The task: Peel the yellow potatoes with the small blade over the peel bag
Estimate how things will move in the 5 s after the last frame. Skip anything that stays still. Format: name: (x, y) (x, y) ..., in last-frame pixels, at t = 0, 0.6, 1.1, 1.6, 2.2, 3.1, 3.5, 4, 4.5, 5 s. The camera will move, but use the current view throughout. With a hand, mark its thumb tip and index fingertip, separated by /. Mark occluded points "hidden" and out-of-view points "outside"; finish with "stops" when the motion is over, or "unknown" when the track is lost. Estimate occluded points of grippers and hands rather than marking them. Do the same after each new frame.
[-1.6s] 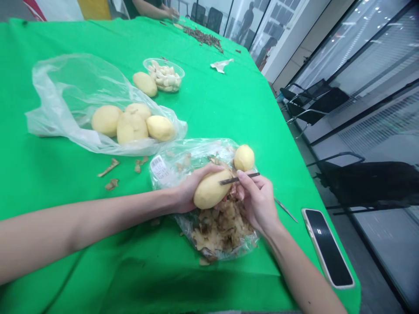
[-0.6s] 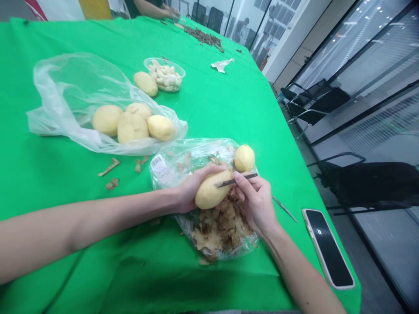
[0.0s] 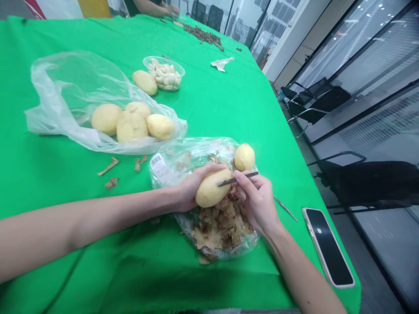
small thin metal blade: (238, 179) (234, 180) (232, 182) (233, 182) (237, 181) (231, 185) (231, 184) (237, 184) (233, 187) (254, 169)
left hand: (224, 166)/(232, 183) (225, 165)/(230, 180) (226, 166)/(230, 180) (225, 165)/(231, 180) (224, 164)/(230, 179) (222, 164)/(227, 176) (222, 163)/(228, 176) stops
right hand: (235, 172)/(236, 189) (233, 175)/(231, 189) (230, 177)/(227, 189) (230, 176)/(228, 189) (233, 176)/(232, 187) (227, 181)/(225, 190) (226, 179)/(227, 194) (232, 181)/(231, 191) (225, 183)/(225, 196) (254, 164)/(247, 182)

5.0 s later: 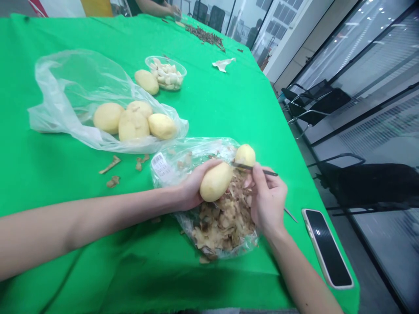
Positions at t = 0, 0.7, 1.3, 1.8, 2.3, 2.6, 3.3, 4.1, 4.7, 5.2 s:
small thin metal blade: (255, 169) (256, 182) (243, 175) (243, 174) (240, 175) (239, 177) (241, 178) (240, 180) (236, 180) (236, 182)
left hand: (222, 161)/(230, 174) (221, 162)/(229, 169) (221, 157)/(231, 174) (221, 162)/(229, 173) (224, 162)/(229, 174) (224, 164)/(229, 176) (224, 164)/(229, 175) (224, 166)/(229, 175) (226, 165)/(231, 182) (226, 165)/(231, 186)
right hand: (255, 164)/(248, 183) (252, 183)/(242, 179) (248, 167)/(244, 173) (249, 166)/(244, 173) (243, 169)/(240, 174) (242, 170)/(239, 176) (243, 170)/(242, 177) (243, 173)/(240, 177) (240, 174)/(236, 179) (238, 176)/(235, 181)

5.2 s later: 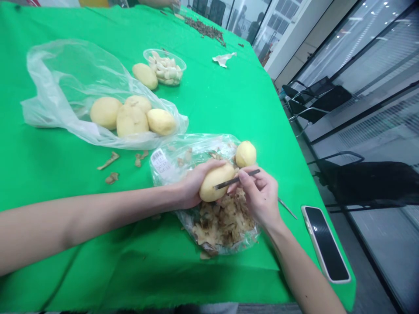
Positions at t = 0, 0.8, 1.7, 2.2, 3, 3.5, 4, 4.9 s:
small thin metal blade: (237, 179) (245, 175) (236, 175) (245, 175) (240, 179) (238, 180) (238, 179) (240, 175)
right hand: (239, 172)/(236, 178) (248, 166)/(245, 174) (240, 169)/(236, 173) (248, 170)/(242, 175) (242, 172)/(239, 177) (239, 173)/(235, 179) (241, 173)/(236, 178) (244, 170)/(239, 174)

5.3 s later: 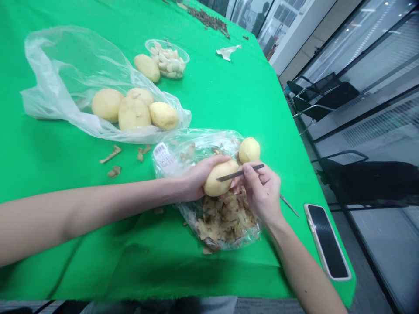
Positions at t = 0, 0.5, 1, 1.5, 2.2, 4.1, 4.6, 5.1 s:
small thin metal blade: (240, 173) (242, 173) (242, 173) (242, 178) (255, 170) (240, 175) (243, 174) (239, 176)
left hand: (233, 157)/(233, 185) (234, 157)/(234, 185) (233, 157)/(236, 184) (230, 156)/(235, 181) (232, 156)/(236, 173) (232, 159)/(233, 182) (237, 159)/(235, 177) (236, 159)/(234, 178)
right hand: (244, 167)/(240, 173) (244, 167)/(238, 174) (245, 167)/(239, 173) (248, 170)/(241, 177) (258, 165)/(251, 169) (244, 169)/(238, 177) (246, 166)/(242, 175) (242, 168)/(238, 179)

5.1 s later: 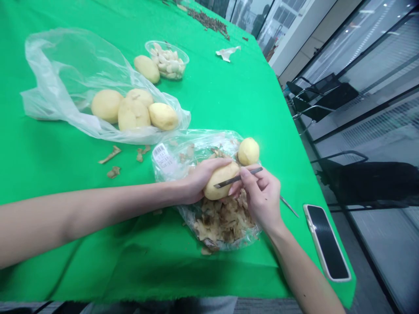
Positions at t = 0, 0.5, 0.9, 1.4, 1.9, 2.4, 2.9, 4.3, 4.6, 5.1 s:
small thin metal blade: (238, 177) (240, 176) (237, 178) (241, 176) (235, 179) (242, 176) (242, 174) (248, 178) (240, 181) (236, 183)
left hand: (235, 159)/(233, 179) (232, 158)/(235, 184) (230, 158)/(231, 186) (230, 158)/(234, 183) (229, 158)/(233, 185) (231, 159)/(235, 186) (233, 157)/(236, 184) (231, 158)/(240, 180) (233, 159)/(239, 185) (233, 160)/(239, 185)
right hand: (241, 169)/(237, 180) (244, 169)/(239, 177) (239, 173)/(235, 181) (245, 169)/(240, 177) (235, 174)/(234, 182) (245, 169)/(242, 178) (247, 169)/(243, 177) (251, 172)/(244, 180) (242, 176)/(237, 183) (238, 178)/(233, 187)

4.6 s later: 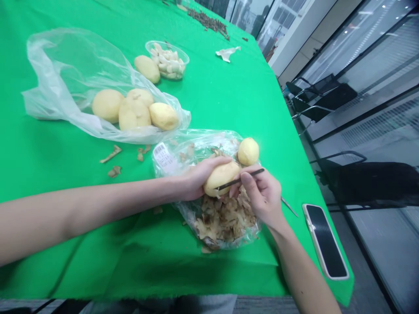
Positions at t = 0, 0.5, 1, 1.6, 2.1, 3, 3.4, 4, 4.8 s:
small thin metal blade: (240, 180) (236, 182) (236, 182) (237, 183) (238, 182) (238, 183) (232, 187) (235, 185) (235, 186)
left hand: (233, 159)/(238, 184) (232, 159)/(238, 185) (230, 160)/(238, 180) (228, 159)/(237, 180) (229, 159)/(238, 182) (230, 159)/(239, 180) stops
right hand: (242, 175)/(236, 182) (237, 177)/(233, 186) (236, 178)/(232, 188) (239, 180)/(233, 187) (240, 177)/(234, 186) (238, 179)/(234, 188) (230, 185)/(227, 195) (236, 181)/(232, 191) (235, 183)/(233, 194)

